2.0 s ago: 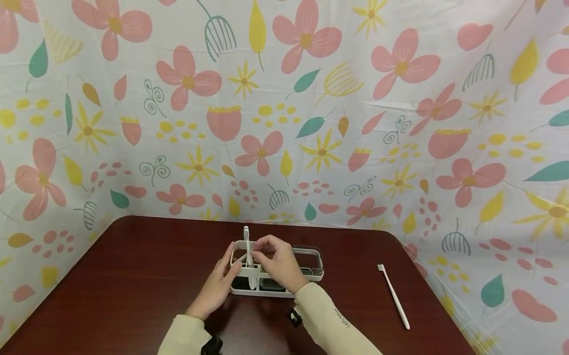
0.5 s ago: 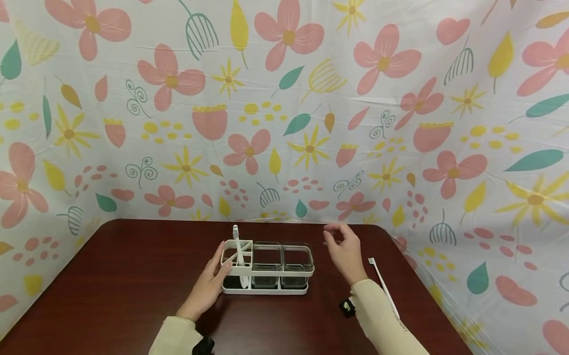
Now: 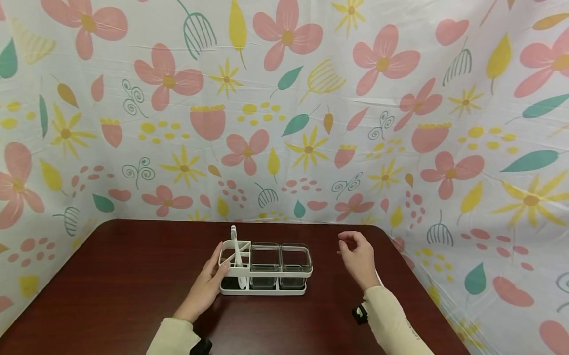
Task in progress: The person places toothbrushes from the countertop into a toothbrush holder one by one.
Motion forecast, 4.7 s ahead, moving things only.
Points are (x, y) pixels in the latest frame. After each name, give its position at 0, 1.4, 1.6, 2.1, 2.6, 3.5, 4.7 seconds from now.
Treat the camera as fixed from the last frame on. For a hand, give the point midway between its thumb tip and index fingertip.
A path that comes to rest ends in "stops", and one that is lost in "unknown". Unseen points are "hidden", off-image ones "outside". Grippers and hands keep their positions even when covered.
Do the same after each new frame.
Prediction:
right hand: (349, 239) (373, 259) (373, 261) (378, 264) (382, 267) (382, 271) (384, 271)

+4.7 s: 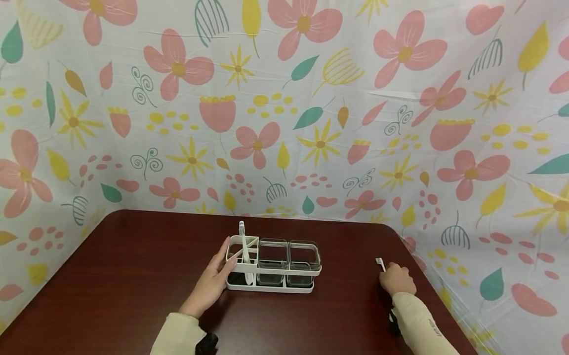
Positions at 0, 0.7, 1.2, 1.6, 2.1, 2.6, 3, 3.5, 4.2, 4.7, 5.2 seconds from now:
white toothbrush: (392, 286) (391, 285) (392, 286) (392, 286) (392, 285) (391, 282) (388, 280) (385, 277) (376, 271) (371, 266) (365, 262)
right hand: (394, 273) (394, 272) (397, 275) (398, 275) (398, 274) (395, 269) (394, 264) (393, 261) (384, 252) (379, 248) (373, 243)

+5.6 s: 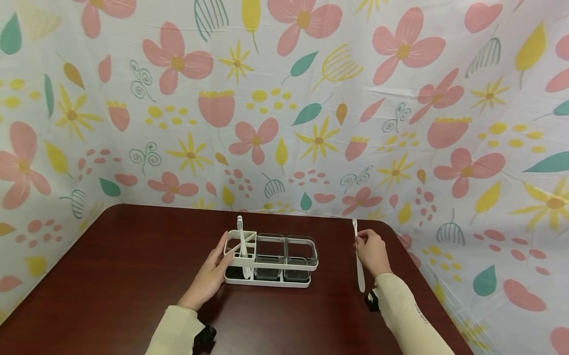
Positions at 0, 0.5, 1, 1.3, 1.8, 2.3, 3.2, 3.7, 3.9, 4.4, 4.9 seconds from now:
white toothbrush: (358, 255) (354, 252) (347, 247) (343, 244) (339, 241) (335, 239) (325, 232) (314, 229) (311, 227) (302, 226) (294, 225)
right hand: (367, 236) (363, 233) (356, 227) (351, 224) (347, 221) (344, 220) (336, 213) (327, 209) (324, 208) (316, 206) (309, 206)

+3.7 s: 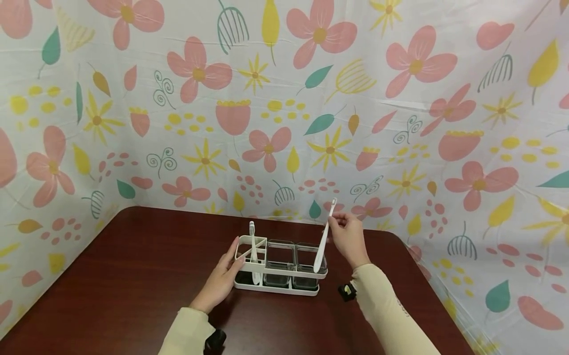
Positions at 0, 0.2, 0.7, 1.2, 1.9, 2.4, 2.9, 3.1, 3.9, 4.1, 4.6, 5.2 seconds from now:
white toothbrush: (325, 236) (321, 234) (313, 233) (305, 232) (297, 229) (291, 226) (285, 224) (283, 224) (273, 226) (268, 229) (264, 237) (261, 247)
right hand: (338, 217) (334, 216) (326, 213) (320, 213) (312, 210) (307, 208) (302, 207) (301, 207) (287, 212) (282, 217) (277, 222) (273, 230)

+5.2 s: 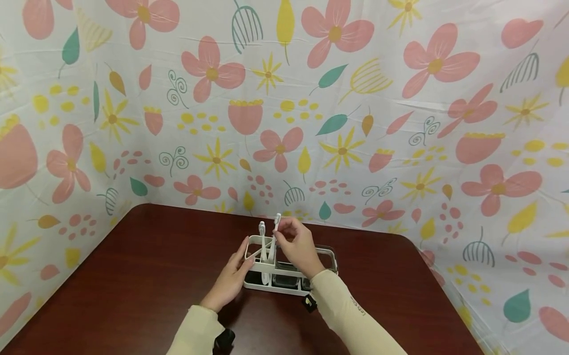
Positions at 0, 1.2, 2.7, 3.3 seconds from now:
right hand: (285, 231) (282, 242) (293, 237) (327, 240)

